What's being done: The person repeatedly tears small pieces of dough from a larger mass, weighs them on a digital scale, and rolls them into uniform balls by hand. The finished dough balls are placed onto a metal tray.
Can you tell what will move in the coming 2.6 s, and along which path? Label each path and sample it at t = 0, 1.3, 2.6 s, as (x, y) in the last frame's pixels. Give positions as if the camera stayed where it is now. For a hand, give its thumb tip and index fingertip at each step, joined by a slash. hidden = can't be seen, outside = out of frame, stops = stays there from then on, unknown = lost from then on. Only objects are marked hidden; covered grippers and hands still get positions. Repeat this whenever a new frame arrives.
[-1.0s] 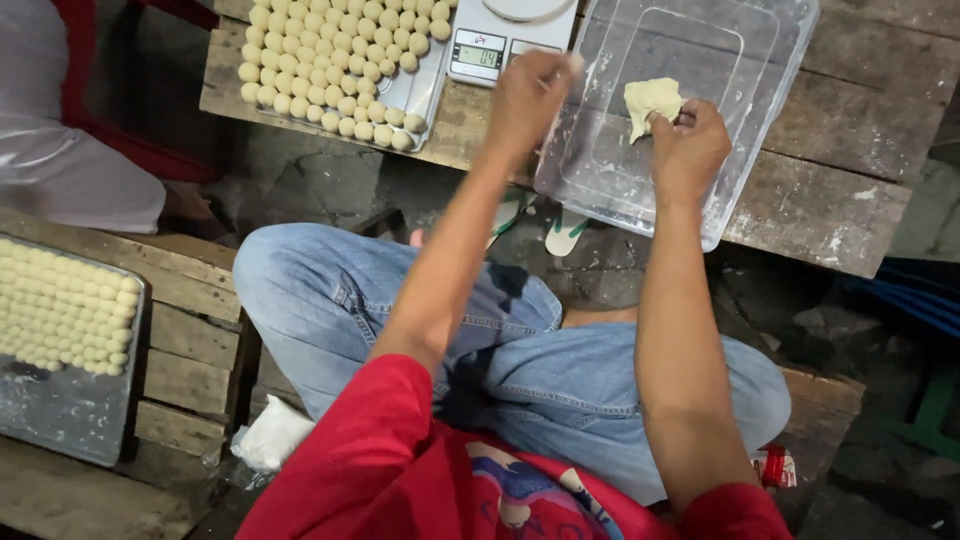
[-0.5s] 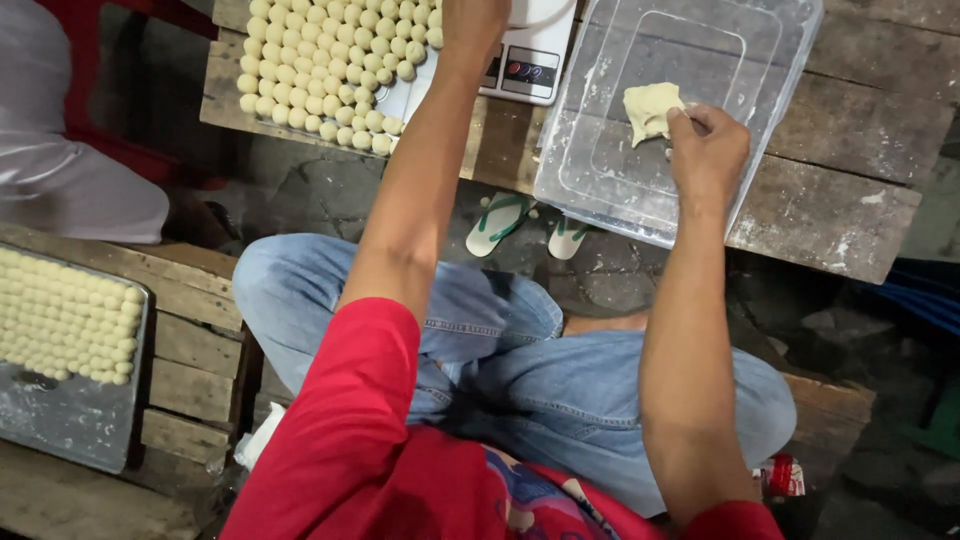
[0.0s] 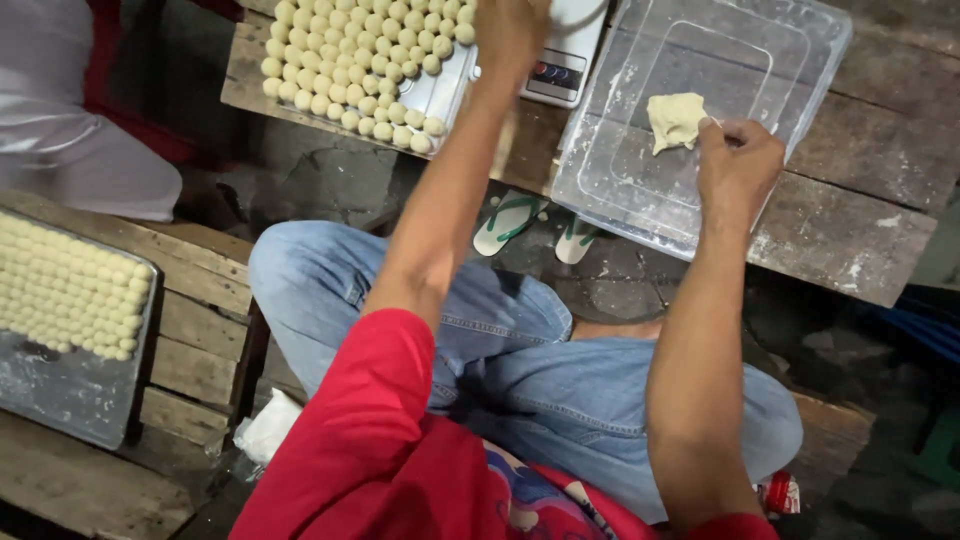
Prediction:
left hand: outside (528, 10)/(527, 15) (618, 131)/(616, 118)
right hand: (705, 122)/(711, 126) (628, 184)/(637, 177) (628, 132)/(641, 123)

